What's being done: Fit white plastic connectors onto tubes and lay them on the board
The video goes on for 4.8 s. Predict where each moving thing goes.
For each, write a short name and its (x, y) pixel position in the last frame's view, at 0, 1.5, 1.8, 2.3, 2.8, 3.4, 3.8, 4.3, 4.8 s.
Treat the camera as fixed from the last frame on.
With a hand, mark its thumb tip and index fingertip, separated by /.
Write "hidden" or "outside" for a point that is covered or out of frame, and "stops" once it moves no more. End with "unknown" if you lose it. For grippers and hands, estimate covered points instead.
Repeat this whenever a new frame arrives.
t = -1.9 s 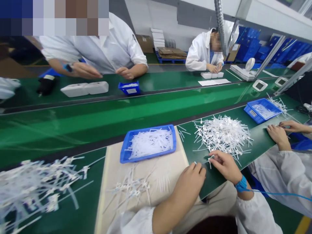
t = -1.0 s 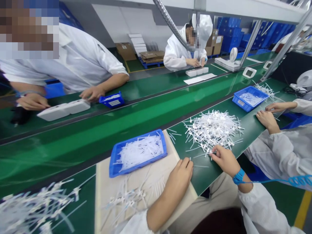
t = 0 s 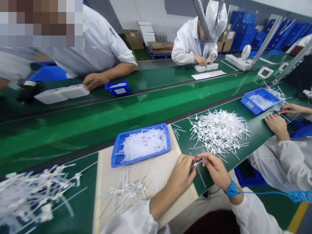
right hand: (204, 159)/(197, 159) (200, 163)/(197, 167) (201, 164)/(196, 154) (199, 164)/(197, 158) (199, 164)/(196, 158) (199, 162)/(195, 163) (199, 162)/(197, 164) (197, 163)/(198, 168) (198, 164)/(198, 167)

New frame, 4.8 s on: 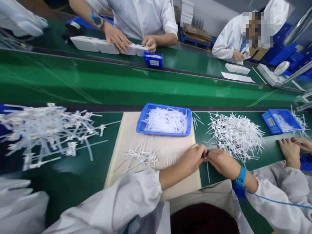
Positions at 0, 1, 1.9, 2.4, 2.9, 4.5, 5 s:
white connector with translucent tubes: (206, 157) (206, 159) (211, 161) (210, 162) (208, 162) (230, 159) (128, 163)
left hand: (203, 157)/(205, 157) (203, 159)/(206, 157) (211, 162)/(208, 161) (209, 158)/(207, 160) (209, 158)/(206, 162) unknown
right hand: (208, 159)/(206, 162) (211, 159)/(207, 157) (211, 163)/(209, 158) (214, 161)/(212, 155) (209, 166)/(207, 158) (232, 163)/(226, 154) (135, 166)/(126, 166)

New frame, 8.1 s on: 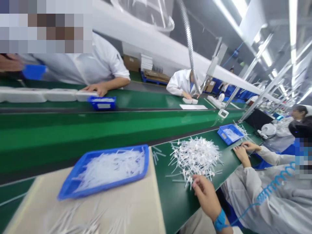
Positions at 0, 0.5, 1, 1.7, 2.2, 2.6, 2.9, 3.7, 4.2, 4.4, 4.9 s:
white connector with translucent tubes: (191, 179) (186, 185) (171, 197) stops
right hand: (193, 182)/(193, 187) (191, 186)/(190, 191) (175, 193)/(172, 199) (179, 188)/(177, 188) (178, 192)/(174, 193) (177, 195)/(176, 196) (177, 196)/(177, 197) (176, 197)/(173, 199) (176, 197)/(173, 201) (176, 197)/(172, 203) (175, 198)/(173, 205)

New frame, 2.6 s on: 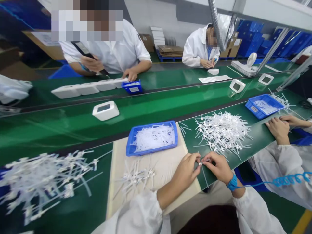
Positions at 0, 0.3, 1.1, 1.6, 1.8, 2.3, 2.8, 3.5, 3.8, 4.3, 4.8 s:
left hand: (198, 166)/(201, 159) (199, 165)/(201, 159) (200, 165)/(202, 157) (201, 164)/(203, 157) (200, 164)/(202, 159) (201, 164)/(202, 159) (201, 164)/(200, 161) (201, 164)/(202, 160) (200, 160)/(202, 156) (201, 167)/(200, 169) (202, 166)/(202, 167)
right hand: (204, 161)/(204, 162) (204, 162)/(204, 163) (203, 163)/(201, 164) (203, 163)/(201, 165) (203, 162)/(200, 166) (203, 163)/(201, 168) (204, 162)/(204, 166) (205, 163)/(201, 163) (212, 157)/(209, 152) (205, 171)/(204, 165) (205, 167)/(202, 166)

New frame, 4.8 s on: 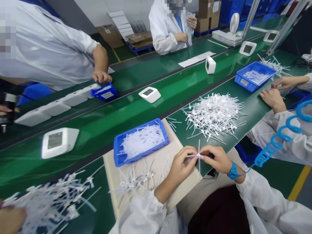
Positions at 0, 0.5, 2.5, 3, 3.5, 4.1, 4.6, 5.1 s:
white connector with translucent tubes: (199, 155) (196, 153) (137, 171) hidden hidden hidden hidden hidden
white connector with translucent tubes: hidden hidden hidden hidden hidden (203, 132) (201, 134) (189, 145)
left hand: (196, 156)/(197, 156) (195, 154)/(195, 155) (153, 189)/(156, 190) unknown
right hand: (200, 156)/(197, 155) (202, 158)/(199, 147) (137, 171)/(139, 169) (162, 181)/(170, 178) (184, 165)/(183, 167) (204, 134)/(204, 137) (201, 136)/(202, 139) (194, 152)/(194, 155)

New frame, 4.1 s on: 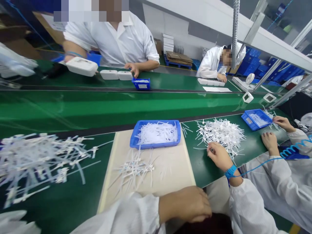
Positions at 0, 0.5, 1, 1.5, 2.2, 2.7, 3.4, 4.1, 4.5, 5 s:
white connector with translucent tubes: (209, 149) (207, 149) (198, 154) (199, 154) (200, 166) stops
left hand: (207, 221)/(204, 221) (207, 221)/(209, 221) (212, 221)/(214, 223) (189, 161)/(200, 156) (196, 168)/(199, 166) (197, 169)/(198, 166) (197, 169)/(199, 166) (198, 169)/(198, 166) (198, 168)/(198, 166) (200, 167)/(199, 164)
right hand: (209, 151)/(208, 153) (207, 151)/(206, 155) (200, 162)/(199, 165) (208, 154)/(208, 154) (204, 166)/(203, 167) (203, 168)/(204, 169) (203, 168)/(204, 169) (201, 167)/(200, 166) stops

